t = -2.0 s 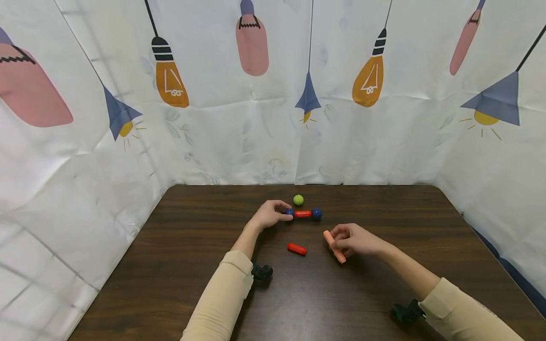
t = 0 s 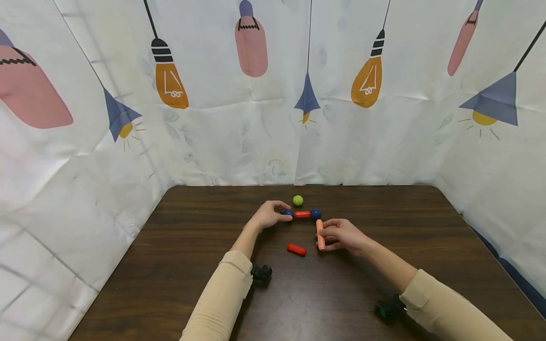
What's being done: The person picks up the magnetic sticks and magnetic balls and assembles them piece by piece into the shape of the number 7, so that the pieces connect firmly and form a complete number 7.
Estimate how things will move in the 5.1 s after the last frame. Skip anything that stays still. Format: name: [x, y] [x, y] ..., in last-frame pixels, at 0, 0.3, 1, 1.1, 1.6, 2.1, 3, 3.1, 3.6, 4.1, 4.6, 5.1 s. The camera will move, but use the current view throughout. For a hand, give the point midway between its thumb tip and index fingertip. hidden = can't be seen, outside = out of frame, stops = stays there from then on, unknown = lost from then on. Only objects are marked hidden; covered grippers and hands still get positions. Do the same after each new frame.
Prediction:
long peach magnetic stick: [320, 235] [319, 235] [314, 233] [314, 233] [312, 232] [311, 231] stops
right hand: [312, 232] [310, 230] [307, 229] [306, 229] stops

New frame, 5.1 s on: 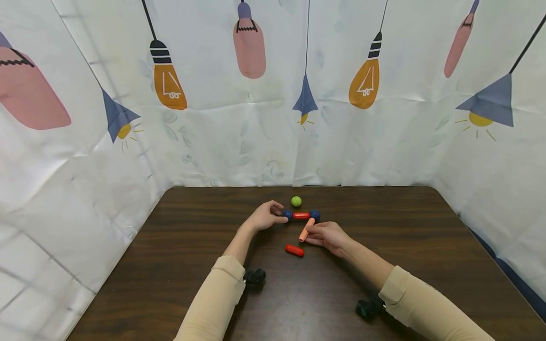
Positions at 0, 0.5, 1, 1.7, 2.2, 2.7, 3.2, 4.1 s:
left hand: [277, 215] [275, 224] [277, 234] [288, 249] stops

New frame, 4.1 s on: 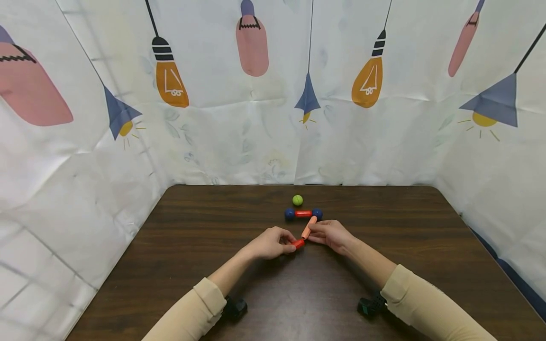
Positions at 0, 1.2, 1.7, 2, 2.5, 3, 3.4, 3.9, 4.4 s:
short red magnetic stick: [297, 244] [295, 249] [292, 251] [292, 251] [293, 253] [288, 255] stops

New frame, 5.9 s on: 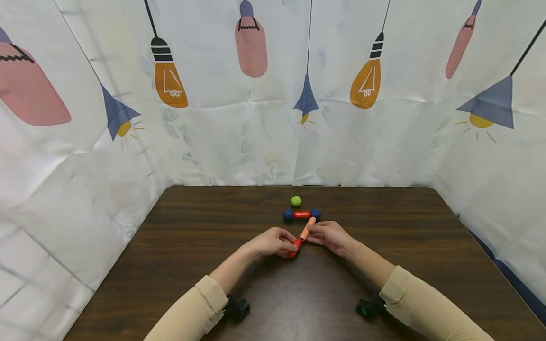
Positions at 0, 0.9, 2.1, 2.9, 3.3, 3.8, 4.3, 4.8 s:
left hand: [290, 249] [292, 247] [290, 243] [275, 216] [273, 210] [276, 205] [283, 200] [287, 200]

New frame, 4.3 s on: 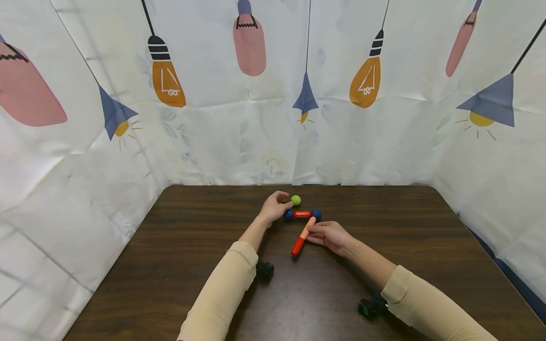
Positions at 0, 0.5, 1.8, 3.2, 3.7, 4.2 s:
left hand: [283, 200] [287, 199] [289, 200] [285, 200] [289, 203] [292, 210]

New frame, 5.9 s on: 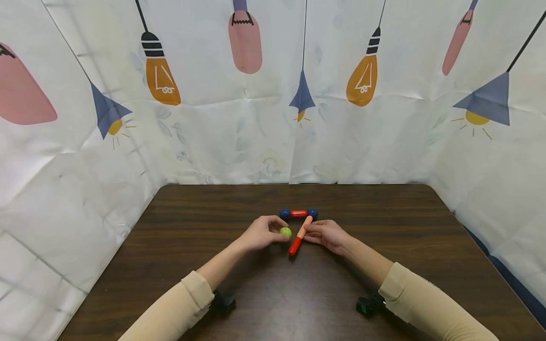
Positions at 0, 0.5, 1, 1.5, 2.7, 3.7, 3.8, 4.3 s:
green magnetic ball: [286, 233] [281, 242] [281, 251] [280, 257] [286, 260] stops
left hand: [280, 235] [275, 244] [275, 255] [274, 260] [278, 264] stops

